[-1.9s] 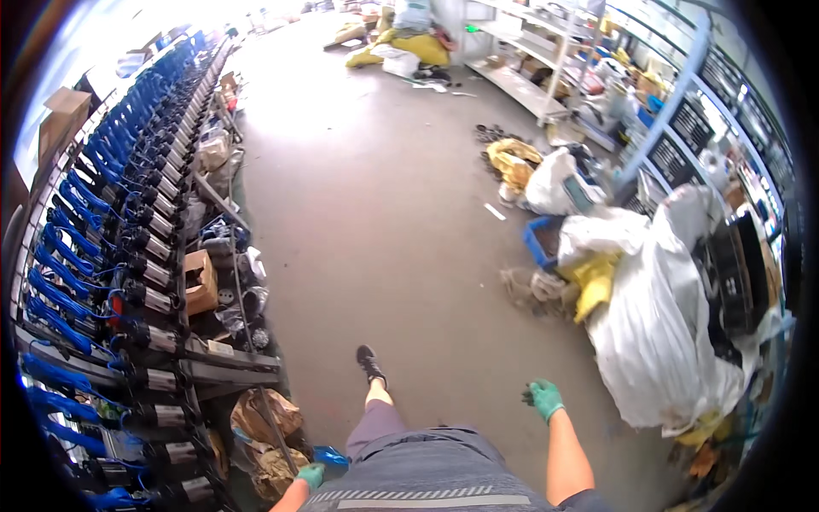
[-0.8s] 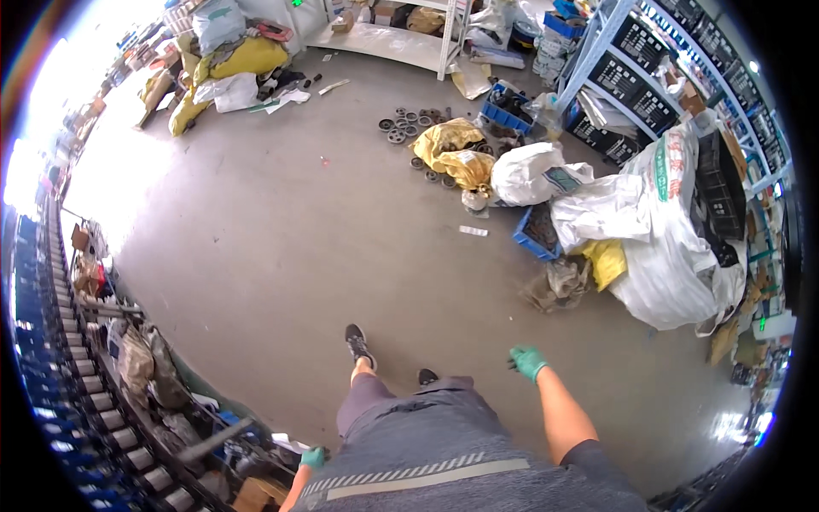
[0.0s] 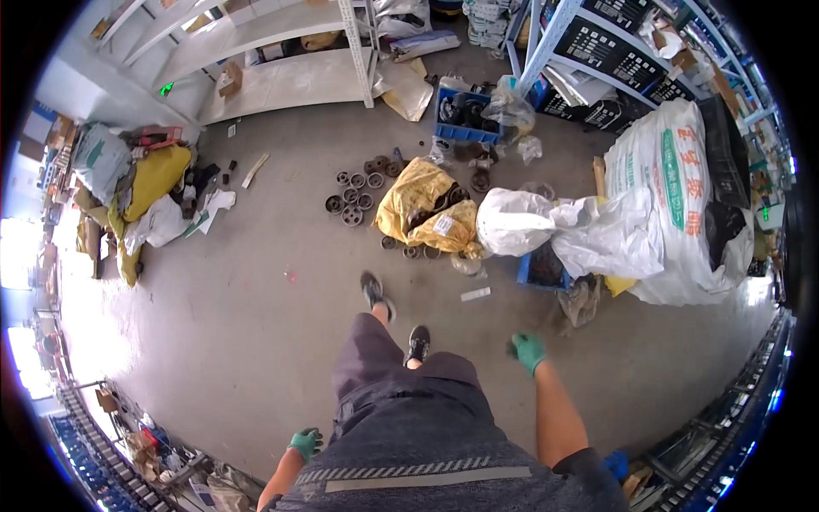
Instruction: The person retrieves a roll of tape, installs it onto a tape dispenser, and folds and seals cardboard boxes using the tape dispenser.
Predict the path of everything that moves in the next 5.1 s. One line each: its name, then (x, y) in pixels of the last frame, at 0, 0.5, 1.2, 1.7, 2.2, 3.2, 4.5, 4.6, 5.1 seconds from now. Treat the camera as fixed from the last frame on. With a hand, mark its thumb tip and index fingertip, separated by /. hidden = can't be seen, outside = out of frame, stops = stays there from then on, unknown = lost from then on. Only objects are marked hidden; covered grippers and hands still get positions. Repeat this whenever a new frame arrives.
roll of clear packing tape: hidden (517, 112) (517, 112) (516, 125) (533, 106) (400, 37) (594, 435) (609, 431) (686, 428)
clear plastic wrapper with tape roll: (512, 113) (512, 113) (512, 113) (504, 135) (526, 104) (382, 39) (629, 332) (643, 349) (707, 415)
left hand: (316, 429)/(319, 426) (271, 210)/(277, 207) (394, 238)/(395, 245) (447, 181)/(444, 181) (379, 204)/(375, 207) (308, 47)/(335, 52) (632, 303)/(620, 312) (648, 321)/(635, 329) (697, 405)/(691, 404)
right hand: (514, 335)/(509, 340) (544, 287)/(543, 286) (521, 139)/(521, 141) (519, 136)/(520, 132) (542, 117)/(550, 120) (436, 35)/(416, 41) (578, 432)/(578, 425) (595, 427)/(594, 420) (676, 427)/(675, 423)

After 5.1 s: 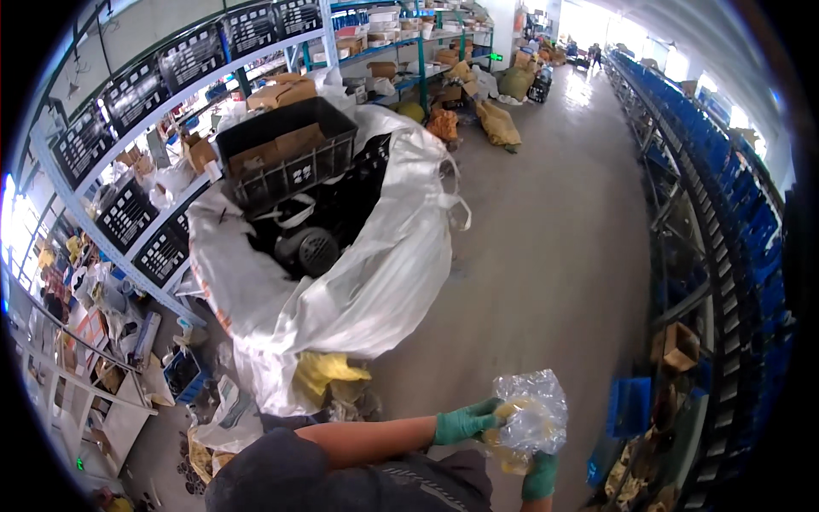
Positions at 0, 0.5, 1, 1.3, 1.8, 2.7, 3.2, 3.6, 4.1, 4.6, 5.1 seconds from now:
roll of clear packing tape: (514, 458) (572, 232) (563, 158) (559, 135) (553, 111) (563, 102) (567, 99) (569, 72) (573, 70) (580, 67) (589, 66)
clear plastic wrapper with tape roll: (526, 417) (527, 202) (453, 143) (444, 125) (432, 109) (399, 78) (399, 78) (399, 78) hidden hidden hidden
left hand: (502, 415)/(513, 403) (511, 209)/(507, 209) (446, 143)/(447, 151) (442, 123)/(441, 130) (430, 107)/(431, 111) (463, 120)/(465, 122) (523, 94)/(522, 98) (571, 77)/(571, 82) (575, 72)/(574, 74) (580, 67)/(581, 69) (589, 66)/(589, 67)
right hand: (530, 441)/(531, 430) (572, 238)/(567, 237) (599, 279)/(598, 281) (571, 231)/(570, 234) (556, 119)/(557, 119) (545, 113)/(549, 117) (567, 103)/(573, 105) (571, 75)/(573, 77) (584, 68)/(581, 69) (587, 64)/(584, 64) (593, 65)/(592, 66)

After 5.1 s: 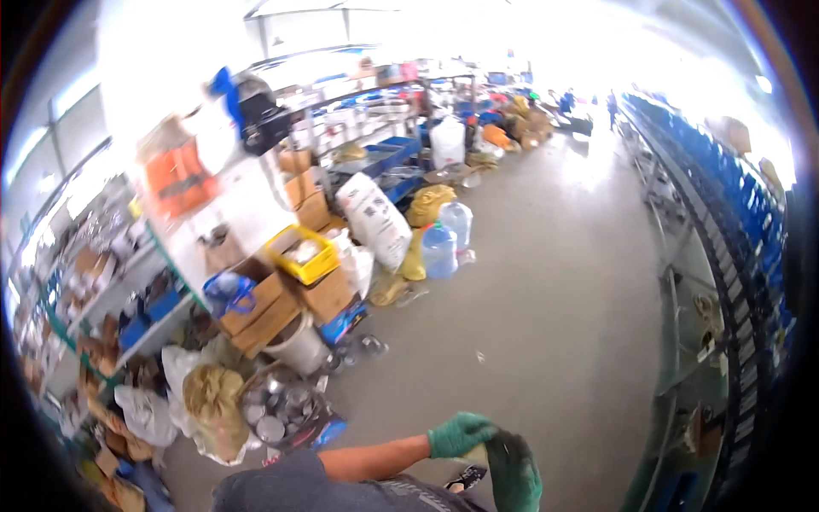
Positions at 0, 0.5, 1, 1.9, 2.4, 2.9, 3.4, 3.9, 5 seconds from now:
roll of clear packing tape: (476, 454) (582, 297) (612, 215) (614, 157) (609, 137) (616, 133) (614, 120) (618, 117) (617, 109)
left hand: (493, 430)/(495, 429) (587, 283)/(589, 281) (613, 210)/(616, 210) (614, 154)/(615, 155) (611, 136)/(611, 137) (616, 135)/(616, 128) (609, 116)/(610, 117) (613, 114)/(614, 116) (616, 111)/(617, 111)
right hand: (513, 462)/(512, 439) (612, 273)/(594, 272) (625, 211)/(616, 211) (623, 153)/(621, 152) (615, 137)/(614, 139) (616, 130)/(616, 129) (620, 120)/(620, 120) (620, 119)/(620, 116) (617, 108)/(618, 109)

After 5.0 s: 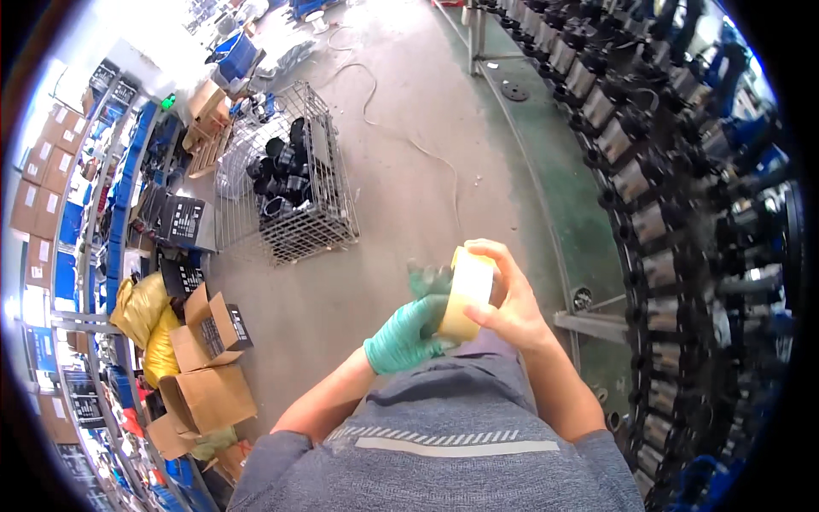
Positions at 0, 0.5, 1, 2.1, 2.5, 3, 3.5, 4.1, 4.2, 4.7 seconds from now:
roll of clear packing tape: (468, 294) (421, 60) outside outside outside outside outside stops
left hand: (457, 344)/(462, 308) (423, 86)/(421, 76) outside outside outside outside outside stops
right hand: (468, 307)/(471, 248) (420, 47)/(415, 40) outside outside outside outside outside stops

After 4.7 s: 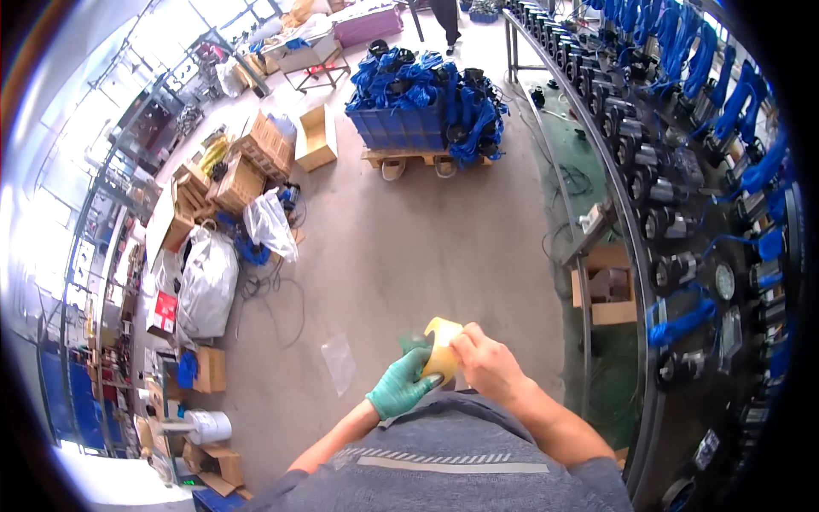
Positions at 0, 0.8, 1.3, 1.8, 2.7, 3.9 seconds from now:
roll of clear packing tape: (443, 348) (461, 107) (438, 59) (402, 84) hidden (410, 32)
left hand: (441, 381)/(439, 357) (458, 124)/(457, 121) (438, 65)/(436, 70) (404, 81)/(401, 87) (400, 63)/(394, 67) (413, 31)/(408, 34)
right hand: (460, 352)/(462, 347) (469, 101)/(470, 98) (442, 51)/(444, 52) (542, 125)/(541, 129) (488, 52)/(488, 55) (483, 52)/(482, 53)

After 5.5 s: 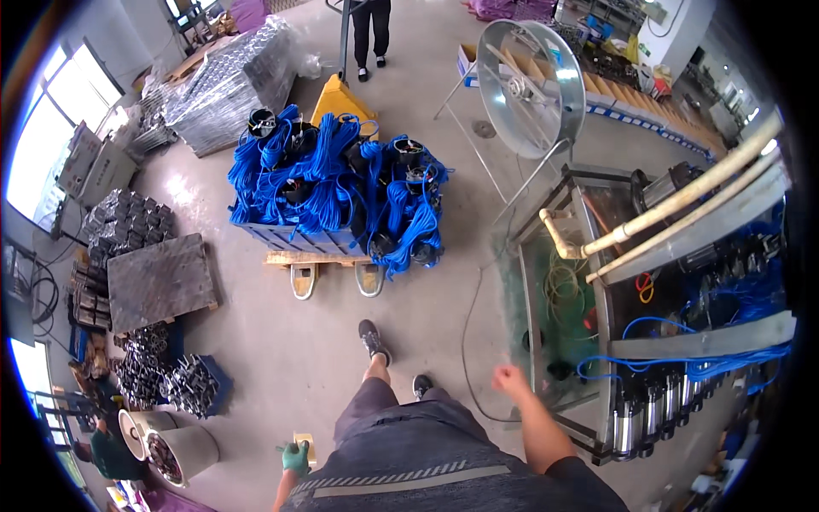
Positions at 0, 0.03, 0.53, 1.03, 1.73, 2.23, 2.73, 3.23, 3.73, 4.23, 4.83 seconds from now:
roll of clear packing tape: (305, 449) (305, 442) (293, 354) (271, 280) (298, 187) (316, 124) (344, 87) (413, 49) (449, 27) (567, 43) (627, 53)
left hand: (310, 445)/(305, 453) (310, 435)/(306, 445) (297, 345)/(294, 352) (277, 275)/(270, 282) (304, 183)/(299, 190) (323, 120)/(317, 126) (349, 86)/(341, 88) (419, 49)/(414, 50) (455, 28)/(450, 27) (567, 41)/(564, 43) (633, 55)/(625, 54)
right hand: (496, 373)/(494, 377) (499, 378)/(497, 382) (494, 361)/(492, 361) (467, 306)/(465, 307) (459, 232)/(457, 232) (447, 170)/(445, 173) (450, 101)/(450, 104) (469, 64)/(471, 68) (549, 61)/(549, 64) (568, 126)/(567, 132) (683, 141)/(682, 139)

